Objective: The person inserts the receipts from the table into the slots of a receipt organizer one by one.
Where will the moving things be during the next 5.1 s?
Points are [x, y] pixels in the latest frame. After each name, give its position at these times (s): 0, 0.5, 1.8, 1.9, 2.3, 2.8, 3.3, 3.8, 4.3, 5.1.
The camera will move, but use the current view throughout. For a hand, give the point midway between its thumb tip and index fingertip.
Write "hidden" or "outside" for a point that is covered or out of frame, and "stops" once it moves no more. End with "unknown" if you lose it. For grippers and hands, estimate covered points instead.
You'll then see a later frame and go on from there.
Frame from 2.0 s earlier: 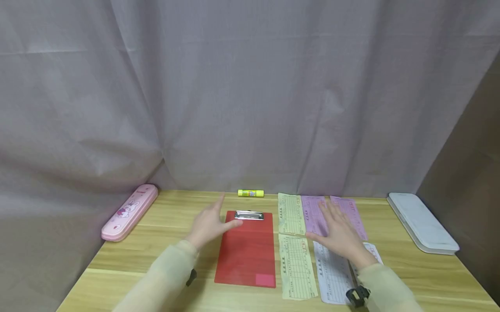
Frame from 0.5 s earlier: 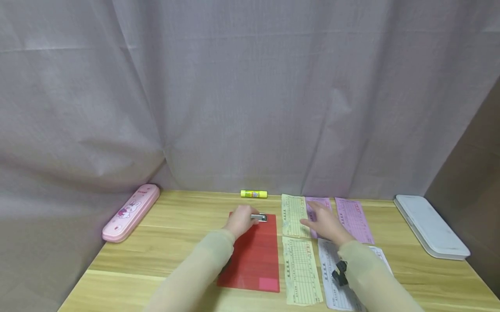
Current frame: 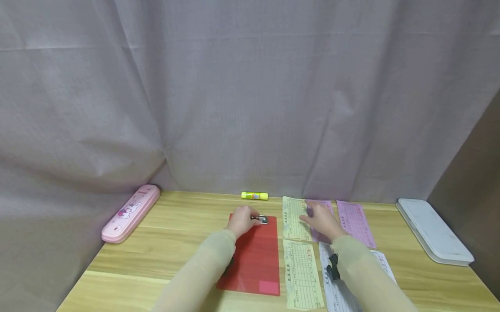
yellow receipt: [295, 218] [295, 218] [291, 217] [291, 217] [292, 217] [290, 217] [291, 220] [292, 222] [291, 216] [300, 209]
right hand: [311, 207] [305, 206] [301, 204] [300, 204] [302, 203] [301, 202] [301, 204] [302, 201] [311, 197] [328, 201]

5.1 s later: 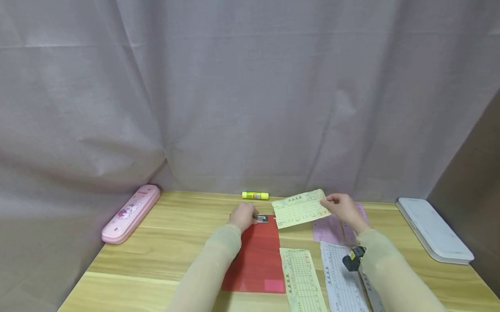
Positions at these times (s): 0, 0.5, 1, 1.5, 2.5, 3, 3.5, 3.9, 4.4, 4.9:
yellow receipt: [301, 209] [294, 220] [280, 232] [266, 233] [259, 233] [260, 233] [260, 231] [260, 228] stops
right hand: [329, 201] [322, 215] [309, 227] [295, 229] [282, 229] [283, 228] [283, 226] [283, 224] stops

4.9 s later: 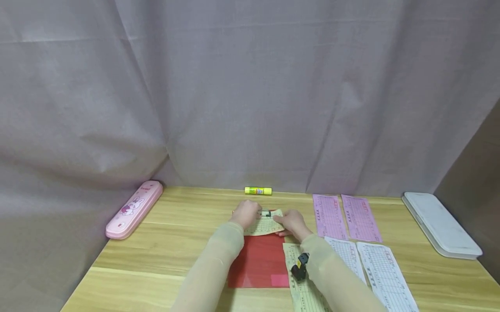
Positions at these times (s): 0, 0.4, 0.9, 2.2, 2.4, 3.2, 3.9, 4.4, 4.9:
pink receipt: [329, 217] [329, 217] [329, 217] [329, 217] [326, 216] [323, 217] [322, 216] [313, 210] [312, 210]
right hand: [284, 219] [287, 217] [299, 216] [339, 200] [336, 201] [337, 200] [336, 199] [340, 201] [340, 203]

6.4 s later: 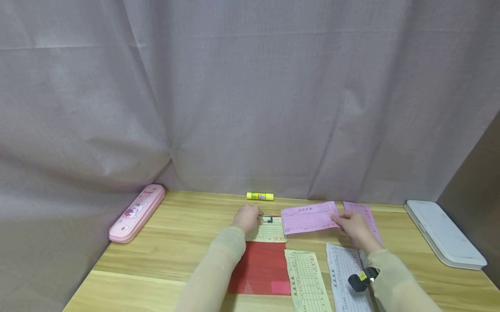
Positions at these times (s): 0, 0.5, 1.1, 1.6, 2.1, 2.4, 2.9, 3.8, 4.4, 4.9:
pink receipt: [310, 218] [300, 227] [286, 233] [276, 235] [269, 236] [267, 236] stops
right hand: [340, 218] [328, 226] [315, 230] [304, 232] [296, 232] [294, 232] [292, 233] [291, 233] stops

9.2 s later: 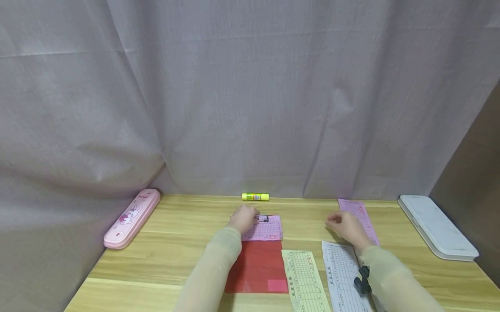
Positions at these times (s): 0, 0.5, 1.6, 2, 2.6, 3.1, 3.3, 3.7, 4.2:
pink receipt: [360, 217] [360, 217] [360, 217] [354, 221] [347, 221] [341, 219] [342, 219] [340, 218] [337, 215]
right hand: [334, 221] [352, 218] [364, 208] [362, 208] [364, 210] [364, 209] stops

